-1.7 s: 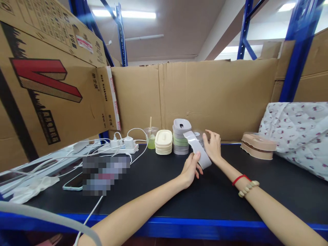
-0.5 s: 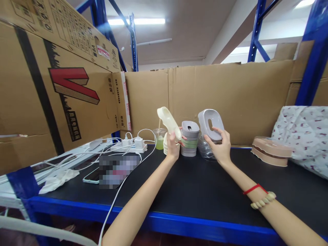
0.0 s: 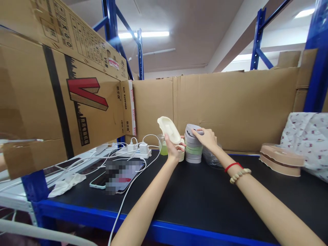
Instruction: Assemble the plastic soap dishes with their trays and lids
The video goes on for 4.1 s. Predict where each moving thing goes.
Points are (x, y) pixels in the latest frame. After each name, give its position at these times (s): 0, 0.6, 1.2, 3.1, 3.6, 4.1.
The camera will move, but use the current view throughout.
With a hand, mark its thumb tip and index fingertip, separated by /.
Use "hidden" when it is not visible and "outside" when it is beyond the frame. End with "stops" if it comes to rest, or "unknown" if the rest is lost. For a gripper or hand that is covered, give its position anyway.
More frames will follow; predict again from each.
cream drain tray: (169, 130) (175, 137) (177, 139) stops
left hand: (164, 130)/(180, 133) (176, 135)/(175, 143) (175, 144)/(168, 140) (209, 179)/(201, 178) stops
right hand: (190, 129)/(195, 132) (197, 143)/(196, 139) (199, 144)/(196, 142) unknown

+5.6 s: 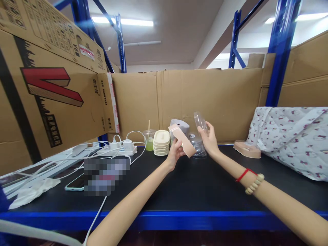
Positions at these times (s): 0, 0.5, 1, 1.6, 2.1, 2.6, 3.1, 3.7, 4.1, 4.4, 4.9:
pink soap dish base: (182, 141) (172, 134) (173, 130) (178, 121) (180, 122) stops
clear plastic lid: (200, 123) (195, 138) stops
pink soap dish base: (248, 150) (248, 150) (248, 150) (248, 150) (248, 150) (248, 150) (248, 150) (248, 150) (248, 150) (248, 150) (235, 152)
clear plastic lid: (248, 146) (248, 146) (248, 146) (248, 146) (248, 146) (248, 146) (248, 146) (248, 146) (248, 146) (248, 146) (235, 147)
left hand: (183, 139)/(184, 136) (172, 131)/(175, 133) (173, 129)/(178, 129) (153, 127)/(165, 128) (149, 126)/(162, 123) unknown
right hand: (196, 130)/(201, 125) (191, 132)/(193, 132) (175, 131)/(171, 129) (171, 122)/(178, 122) (162, 139)/(159, 131) (157, 135)/(155, 133) (159, 141)/(156, 142) (184, 143)/(180, 140) (229, 144)/(237, 139) (226, 149)/(236, 142) (224, 148)/(235, 144)

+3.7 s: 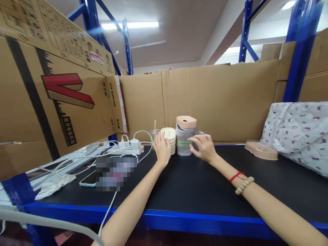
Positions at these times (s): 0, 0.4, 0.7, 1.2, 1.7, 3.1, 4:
pink soap dish base: (261, 152) (261, 152) (261, 152) (246, 154) (239, 133) (214, 167) (179, 137)
clear plastic lid: (262, 146) (262, 146) (262, 146) (247, 147) (243, 130) (204, 134) (202, 135)
left hand: (167, 139)/(166, 132) (187, 152)/(192, 152) (199, 165)/(201, 168) (200, 165)/(201, 169) (203, 159)/(204, 158) (220, 178)/(219, 164) (183, 138)/(184, 134)
right hand: (190, 143)/(186, 140) (240, 144)/(249, 139) (237, 149)/(248, 142) (234, 149)/(247, 144) (226, 135)/(241, 126) (195, 139)/(201, 133) (184, 156)/(182, 137)

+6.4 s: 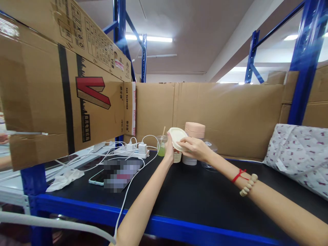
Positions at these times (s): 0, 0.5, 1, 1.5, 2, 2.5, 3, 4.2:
pink soap dish base: (195, 127) (195, 127) (195, 127) (191, 127) (194, 128) (192, 124) (161, 135) (197, 151)
cream drain tray: (179, 139) (175, 132) (174, 139) (176, 139) (176, 139) (176, 139) (176, 139) (195, 151)
left hand: (168, 130)/(179, 140) (162, 143)/(167, 141) (166, 144)/(171, 145) (166, 144)/(167, 140) (173, 144)/(175, 142) (173, 135)/(173, 136) (154, 135)/(152, 132) (195, 144)/(192, 143)
right hand: (181, 149)/(176, 148) (173, 145)/(172, 143) (170, 147)/(171, 147) (183, 132)/(185, 124) (192, 131)/(197, 126) (187, 136)/(193, 132) (179, 144)/(174, 143) (200, 149)/(201, 140)

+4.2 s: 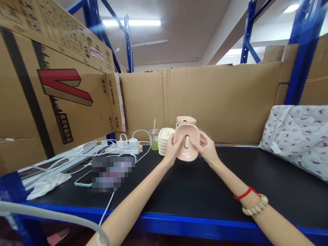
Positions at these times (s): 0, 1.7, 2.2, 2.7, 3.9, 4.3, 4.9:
pink soap dish base: (187, 142) (182, 142) (181, 141) (185, 145) (239, 138) (240, 151) (248, 152)
clear plastic lid: hidden (182, 136) (182, 139) (186, 143) (239, 133) (241, 145) (249, 146)
right hand: (190, 139)/(192, 129) (185, 148)/(188, 135) (181, 153)/(186, 133) (180, 153)/(184, 134) (240, 135)/(249, 136) (241, 145)/(245, 143) unknown

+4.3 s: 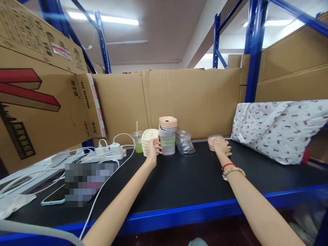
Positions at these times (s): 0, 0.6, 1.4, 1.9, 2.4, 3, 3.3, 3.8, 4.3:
pink soap dish base: (168, 122) (168, 122) (167, 122) (170, 116) (158, 124) (166, 133) (167, 134) (168, 140) (161, 138)
cream drain tray: (150, 134) (150, 134) (151, 134) (146, 126) (147, 130) (151, 134) (157, 136) (168, 139) (161, 137)
pink soap dish base: (215, 143) (219, 144) (229, 144) stops
clear plastic lid: (216, 139) (220, 139) (229, 139) stops
left hand: (155, 139)/(157, 140) (158, 140)/(161, 142) (152, 139)/(150, 135) (152, 135)/(150, 135) (152, 128)/(147, 133) (156, 131)/(155, 128) (163, 132)/(161, 136) (166, 136)/(162, 143) (158, 134)/(159, 134)

